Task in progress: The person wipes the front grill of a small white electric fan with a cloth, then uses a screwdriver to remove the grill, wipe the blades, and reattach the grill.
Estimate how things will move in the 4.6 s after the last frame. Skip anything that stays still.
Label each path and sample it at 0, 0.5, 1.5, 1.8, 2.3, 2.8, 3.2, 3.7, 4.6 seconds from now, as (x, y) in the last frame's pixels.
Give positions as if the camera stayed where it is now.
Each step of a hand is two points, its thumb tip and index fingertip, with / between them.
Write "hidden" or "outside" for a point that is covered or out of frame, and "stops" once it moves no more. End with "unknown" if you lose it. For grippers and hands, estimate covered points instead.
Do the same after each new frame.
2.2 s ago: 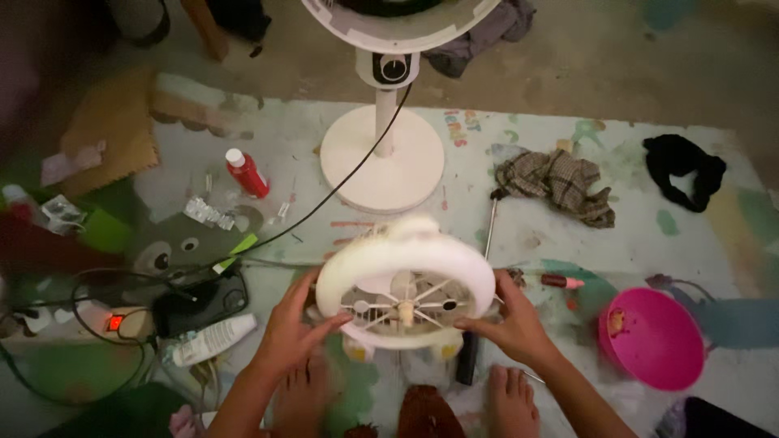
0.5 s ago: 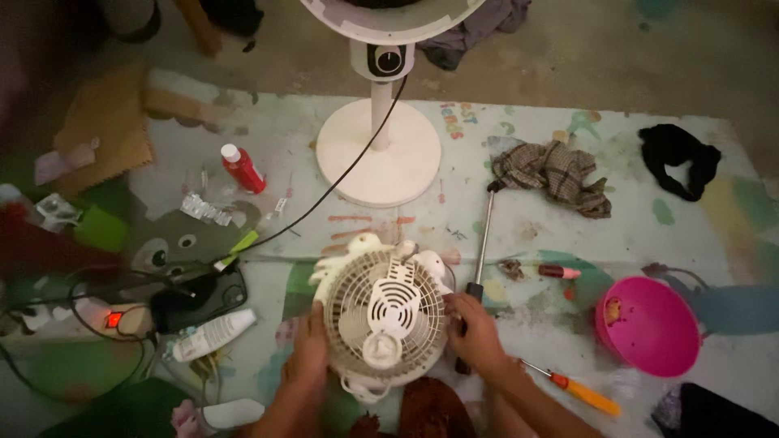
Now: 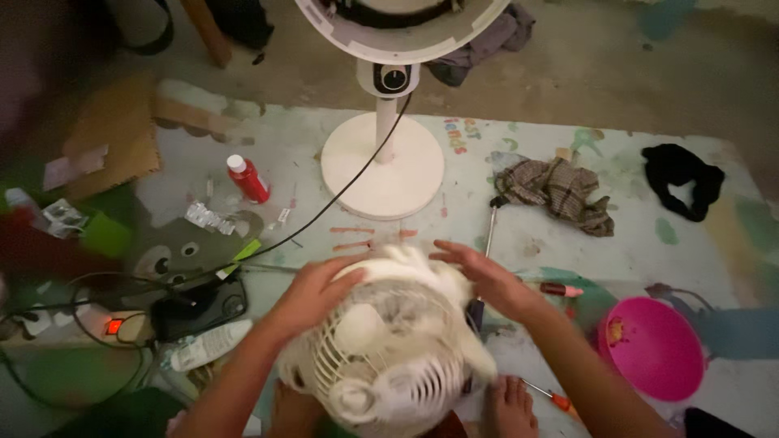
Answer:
small white electric fan: (387, 347) (397, 341) (391, 322) (395, 331) (410, 321) (410, 321) (410, 321) (401, 322) (401, 333)
left hand: (360, 276)/(365, 265) (435, 239)/(425, 231) (326, 313)/(333, 333) (332, 317)/(324, 323) (322, 354)/(308, 343) (313, 346)/(298, 332) (370, 336)/(353, 298) (438, 356)/(431, 281) (334, 318)/(336, 316)
right hand: (471, 254)/(438, 244) (482, 290)/(498, 284) (462, 299)/(451, 313) (457, 326)/(475, 335) (476, 256)/(479, 251) (472, 257)/(476, 256) (495, 296)/(491, 297) (449, 285)/(452, 282) (468, 293)/(470, 287)

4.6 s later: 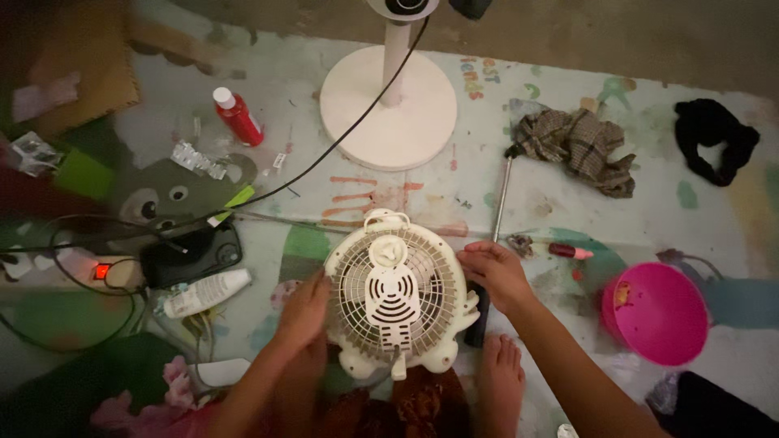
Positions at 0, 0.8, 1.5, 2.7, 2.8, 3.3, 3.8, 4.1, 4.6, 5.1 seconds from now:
left hand: (323, 276)/(327, 273) (390, 295)/(352, 268) (357, 277)/(335, 268) (312, 301)/(315, 288) (315, 297)/(314, 291) (320, 282)/(320, 279) (324, 291)/(320, 281) (328, 288)/(326, 279) (329, 283)/(324, 275) (327, 290)/(320, 284)
right hand: (467, 257)/(470, 250) (465, 270)/(469, 269) (464, 273)/(467, 273) (524, 272)/(529, 270) (517, 284)/(522, 279) (498, 277)/(486, 276) (485, 294)/(466, 286) (485, 299)/(461, 294) (479, 294)/(464, 290) (471, 294)/(459, 294)

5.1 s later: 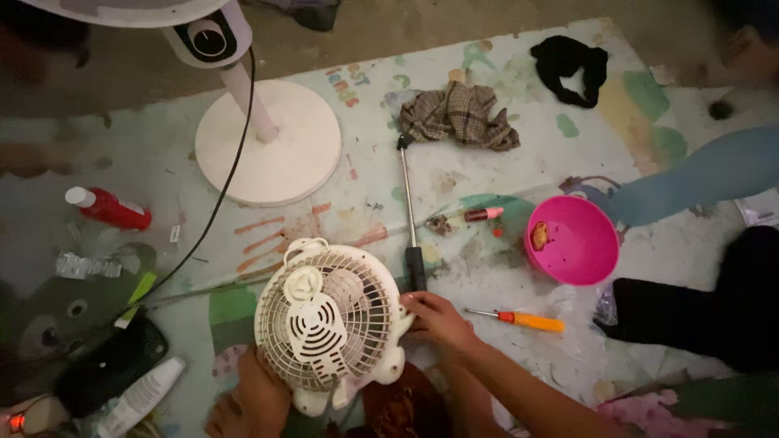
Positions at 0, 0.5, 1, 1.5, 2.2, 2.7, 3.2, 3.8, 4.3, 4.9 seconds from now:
small white electric fan: (329, 322) (337, 330) (348, 334) (369, 336) (362, 334) (366, 328) (351, 357) (355, 387) stops
left hand: (268, 348)/(262, 343) (271, 371)/(262, 353) (265, 388)/(253, 366) (294, 396)/(293, 371) (293, 306)/(295, 315) (286, 341)/(299, 331) (295, 350)/(300, 336) (313, 324)/(322, 349) (310, 328)/(317, 357) (305, 337)/(305, 368)
right hand: (406, 301)/(399, 303) (404, 292)/(419, 295) (310, 256)/(317, 259) (323, 256)/(342, 263) (306, 292)/(306, 279) (319, 277)/(327, 274) (304, 345)/(288, 299) (321, 308)/(321, 302) (383, 213)/(384, 209) (346, 235)/(350, 229)

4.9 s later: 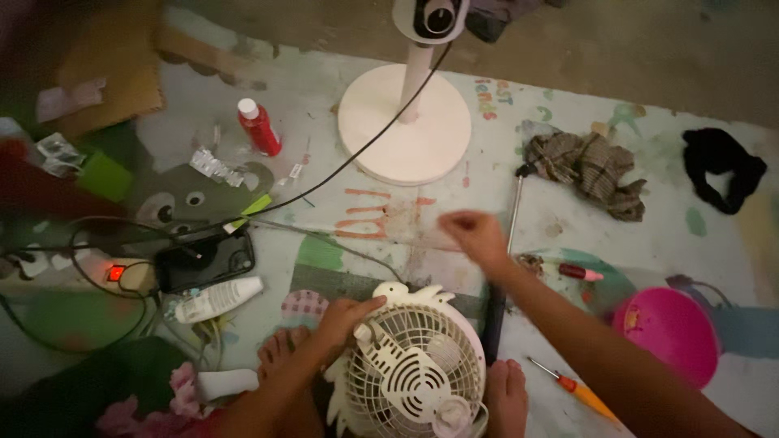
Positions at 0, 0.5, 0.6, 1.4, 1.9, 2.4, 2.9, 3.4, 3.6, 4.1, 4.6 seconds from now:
orange-handled screwdriver: (577, 389) (577, 389) (577, 389) (577, 389) (577, 389) (573, 390) (520, 296) (460, 291) (457, 288) (442, 287) (410, 292)
left hand: (381, 301)/(369, 329) (384, 302)/(375, 327) (386, 303)/(375, 329) (384, 305)/(356, 333) (373, 304)/(373, 330) (371, 305)/(367, 333) (390, 302)/(382, 328) (407, 300)/(384, 326) (404, 301)/(384, 328) (395, 301)/(386, 328) (373, 282)/(369, 286)
right hand: (446, 225)/(449, 222) (397, 291)/(395, 285) (395, 293)/(394, 288) (537, 192)/(532, 196) (590, 256)/(610, 255) (556, 312)/(567, 303) (541, 324)/(539, 291) (466, 305)/(459, 281) (463, 310)/(452, 285) (446, 302)/(437, 287) (418, 288)/(418, 270)

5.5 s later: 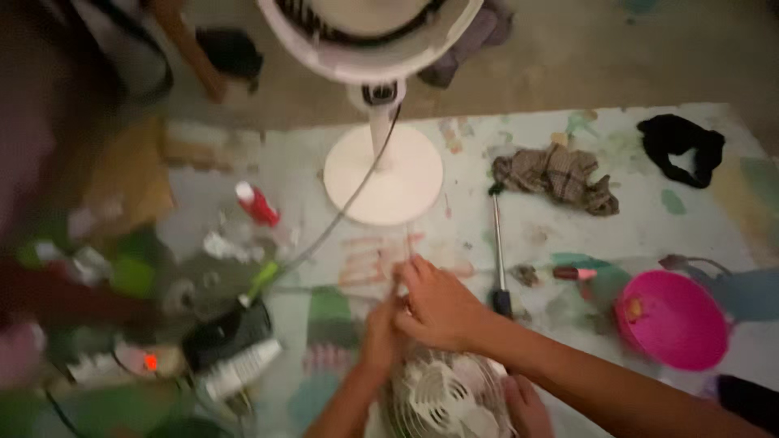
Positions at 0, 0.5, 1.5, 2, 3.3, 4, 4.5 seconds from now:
orange-handled screwdriver: hidden hidden (390, 301) (408, 304) stops
left hand: (417, 322)/(413, 305) (425, 301)/(423, 281) (402, 309)/(397, 283) (415, 326)/(406, 303) (409, 316)/(404, 292) stops
right hand: (404, 317)/(403, 296) (403, 325)/(403, 322) (385, 306)/(374, 289) (398, 318)/(399, 300) (397, 312)/(407, 295) (405, 323)/(392, 309) (399, 325)/(395, 287)

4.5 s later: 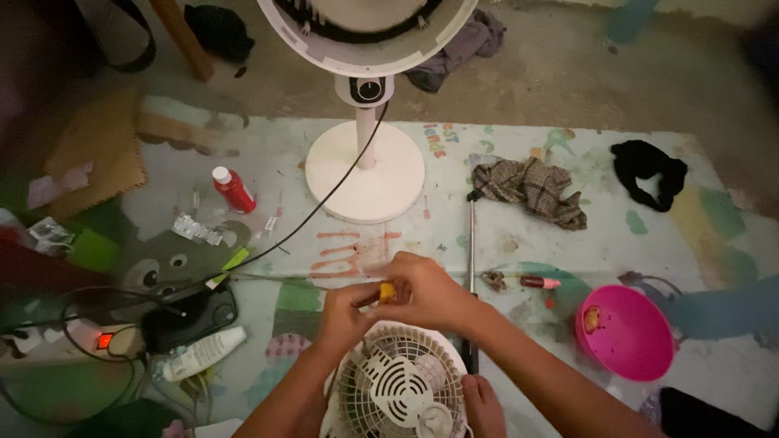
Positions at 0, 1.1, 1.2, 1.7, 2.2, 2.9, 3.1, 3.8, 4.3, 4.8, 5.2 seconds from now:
small white electric fan: (397, 387) (397, 387) (397, 387) (396, 391) (394, 388) (393, 382) (394, 379) (399, 381) (390, 367) (389, 378) (388, 378)
orange-handled screwdriver: (386, 293) (389, 294) (387, 299) (395, 302) (432, 205) (467, 240) (465, 237) (442, 240) (446, 248) (395, 299) (393, 298)
left hand: (389, 305)/(384, 287) (387, 311)/(383, 287) (384, 311)/(383, 288) (395, 344)/(358, 293) (390, 341)/(359, 310) (350, 347)/(353, 339) (351, 349)/(352, 342) (354, 359)/(356, 351) (337, 339)/(340, 330) (344, 346)/(354, 330) (343, 349)/(352, 332)
right hand: (377, 314)/(376, 277) (376, 308)/(391, 291) (376, 317)/(371, 287) (382, 307)/(390, 289) (471, 179)/(468, 178) (454, 256)/(464, 262) (455, 250)/(464, 262) (439, 259)/(451, 257) (436, 269)/(443, 271) (401, 311)/(409, 303) (398, 310)/(399, 299)

